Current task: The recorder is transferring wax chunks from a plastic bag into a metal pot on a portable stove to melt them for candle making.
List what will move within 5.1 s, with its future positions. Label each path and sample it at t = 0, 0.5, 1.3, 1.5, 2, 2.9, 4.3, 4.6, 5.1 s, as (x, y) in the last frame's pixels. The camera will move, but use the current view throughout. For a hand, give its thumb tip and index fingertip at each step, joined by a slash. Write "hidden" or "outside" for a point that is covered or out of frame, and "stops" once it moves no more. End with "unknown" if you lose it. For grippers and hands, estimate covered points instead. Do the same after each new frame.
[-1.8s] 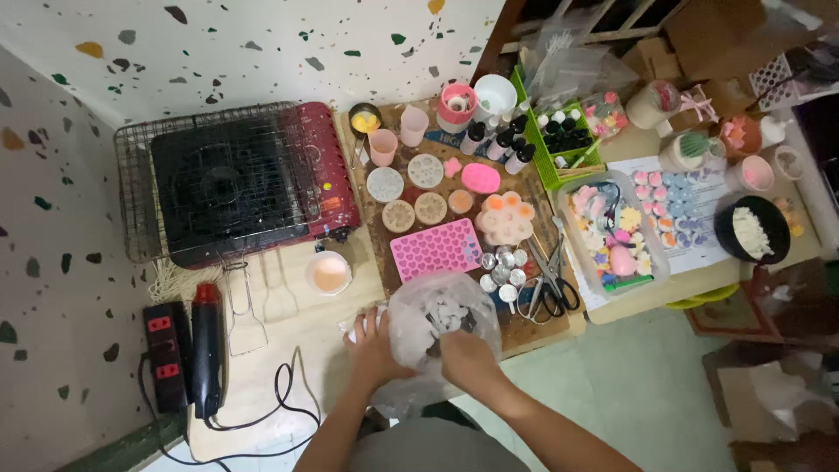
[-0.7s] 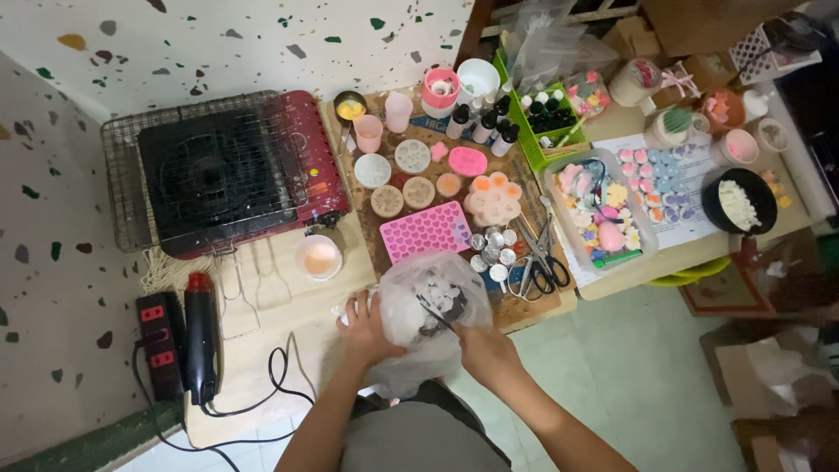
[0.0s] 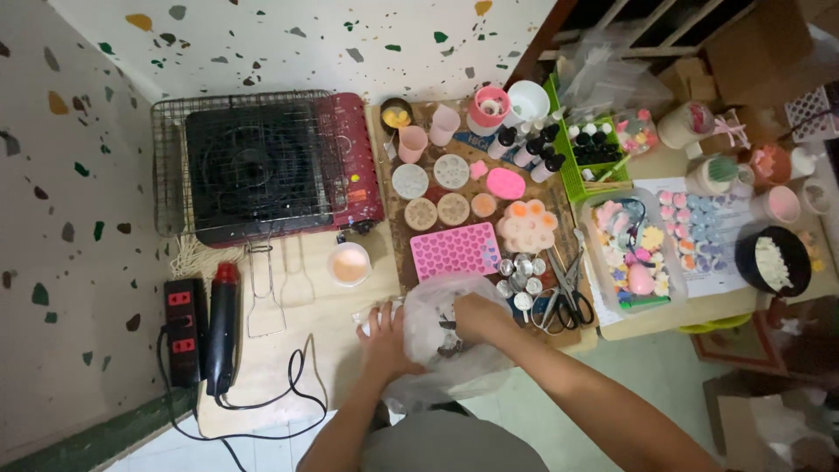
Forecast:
dark-bladed knife with wooden handle: (448, 324) (454, 338) (455, 344) (473, 352) (462, 349) (474, 353) (441, 322) (447, 332) (455, 347)
left hand: (421, 374)/(399, 307) (420, 375)/(398, 308) (416, 376)/(398, 308) (417, 376)/(396, 308) (420, 375)/(400, 307) (416, 377)/(400, 308) (412, 322)/(396, 305) stops
right hand: (466, 327)/(464, 322) (466, 360)/(463, 355) (473, 370)/(467, 356) (495, 372)/(485, 356) (466, 371)/(471, 376) (493, 372)/(489, 373) (456, 318)/(456, 309) (443, 321)/(446, 315) (471, 380)/(463, 352)

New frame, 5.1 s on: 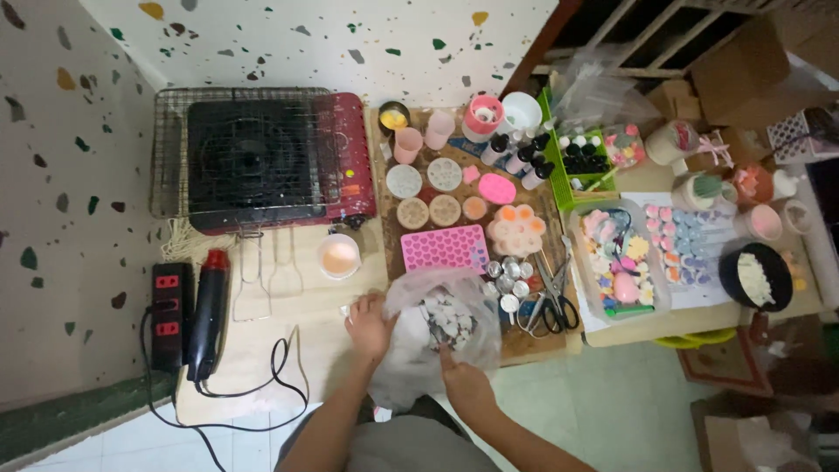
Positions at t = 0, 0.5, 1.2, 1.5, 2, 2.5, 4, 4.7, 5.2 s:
dark-bladed knife with wooden handle: (440, 341) (450, 330) (428, 314) (429, 319) (431, 326) (445, 341) hidden (434, 338) (448, 345)
right hand: (455, 374)/(449, 347) (472, 350)/(460, 337) (447, 339)/(449, 339) (429, 320)/(432, 323) (433, 341)/(437, 345) (460, 366)/(458, 359) (433, 330)/(437, 339) (457, 387)/(451, 352) (471, 379)/(461, 356)

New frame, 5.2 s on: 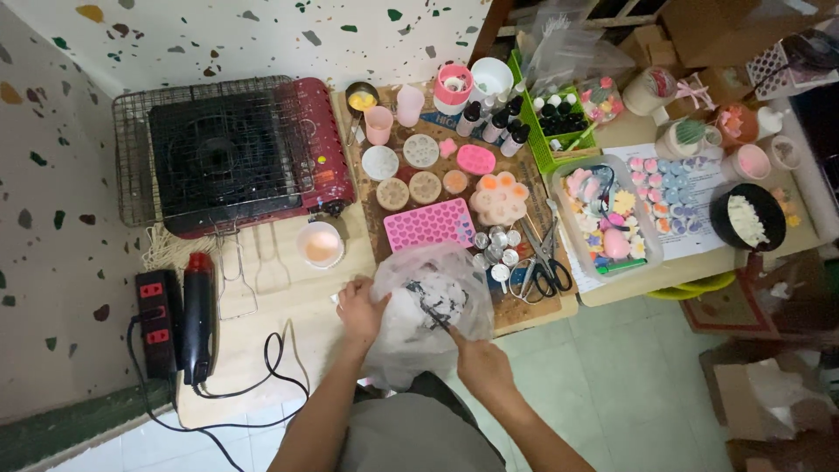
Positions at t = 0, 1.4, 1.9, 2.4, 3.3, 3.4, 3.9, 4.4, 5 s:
dark-bladed knife with wooden handle: (438, 319) (429, 314) (431, 316) (429, 306) (426, 312) (429, 308) (439, 334) (437, 326) (422, 298)
right hand: (464, 349)/(453, 328) (454, 348)/(447, 322) (457, 339)/(450, 314) (456, 335)/(444, 313) (451, 352)/(440, 319) (451, 348)/(445, 321) (466, 372)/(456, 342) (461, 365)/(451, 334) (438, 321)/(437, 318)

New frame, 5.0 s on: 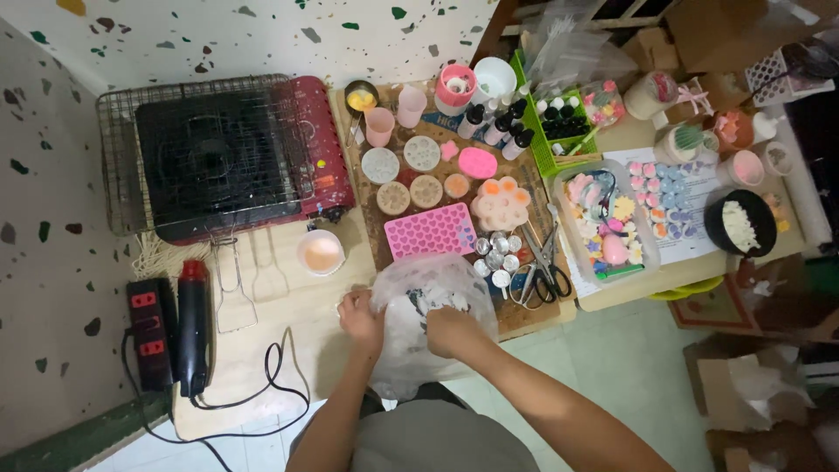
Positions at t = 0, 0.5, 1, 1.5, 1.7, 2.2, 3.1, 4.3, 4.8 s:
dark-bladed knife with wooden handle: (423, 309) (428, 337) (437, 345) (441, 347) (447, 351) (456, 363) (454, 347) (470, 373) (465, 358)
clear plastic bag of white wax: (431, 317) (430, 320) (428, 325) (440, 349) (444, 361) (444, 361) (436, 320) (428, 326) (428, 326)
left hand: (384, 309)/(371, 292) (384, 307)/(368, 290) (384, 303)/(366, 288) (392, 364)/(359, 342) (368, 444)/(335, 430) outside (401, 362)/(369, 318) (343, 381)/(309, 357) (347, 390)/(313, 368)
right hand: (439, 334)/(438, 330) (435, 363)/(437, 369) (453, 378)/(453, 349) (454, 383)/(452, 360) (466, 390)/(466, 363) (467, 396)/(464, 371) (465, 381)/(462, 369) (477, 406)/(476, 386) (478, 385)/(477, 369)

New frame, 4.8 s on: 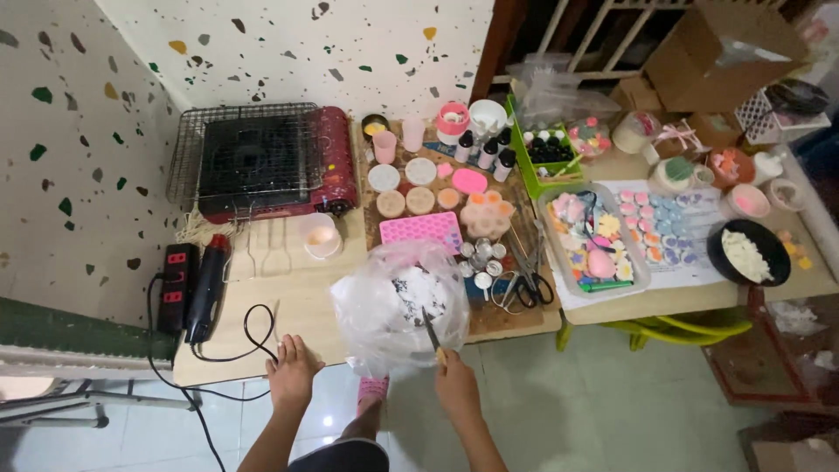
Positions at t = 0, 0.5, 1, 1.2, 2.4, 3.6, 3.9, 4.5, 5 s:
dark-bladed knife with wooden handle: (433, 336) (416, 317) (403, 300) (400, 295) (411, 311) (408, 320) (415, 319) (398, 294) (391, 276)
left hand: (322, 362)/(294, 334) (324, 309)/(321, 297) (382, 327)/(377, 268) (381, 327)/(377, 271) (385, 328)/(376, 273) (383, 327)/(375, 272) (383, 328)/(373, 270) (384, 327)/(373, 271) (382, 321)/(372, 266)
right hand: (442, 362)/(444, 349) (432, 348)/(432, 329) (418, 323)/(417, 313) (414, 315)/(412, 308) (422, 326)/(426, 323) (414, 354)/(415, 329) (421, 343)/(425, 331) (411, 318)/(408, 307) (403, 283)/(408, 281)

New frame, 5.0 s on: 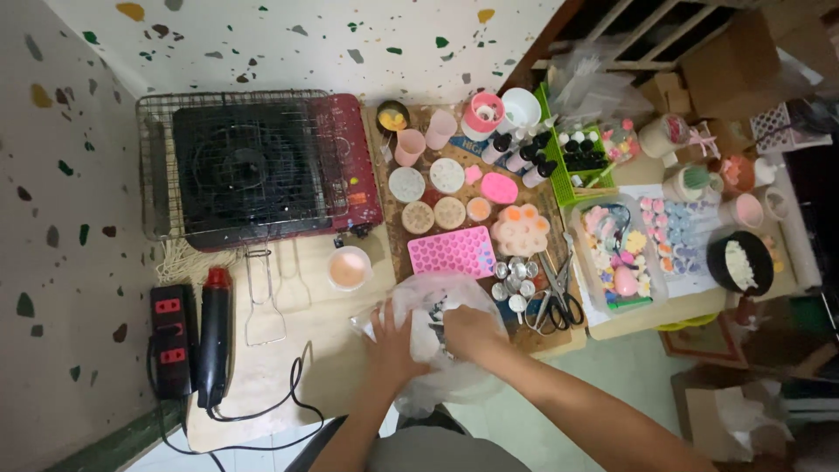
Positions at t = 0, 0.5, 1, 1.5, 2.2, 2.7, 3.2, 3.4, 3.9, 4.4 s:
dark-bladed knife with wooden handle: (438, 326) (447, 345) (465, 338) (451, 334) (434, 318) (437, 330) (445, 339) (458, 337) (442, 332) (441, 333)
right hand: (455, 337)/(456, 331) (458, 379)/(457, 365) (486, 355)/(477, 344) (473, 353)/(461, 339) (452, 325)/(452, 319) (457, 349)/(452, 340) (463, 358)/(454, 344) (482, 355)/(472, 342) (455, 358)/(455, 356) (445, 362)/(445, 360)

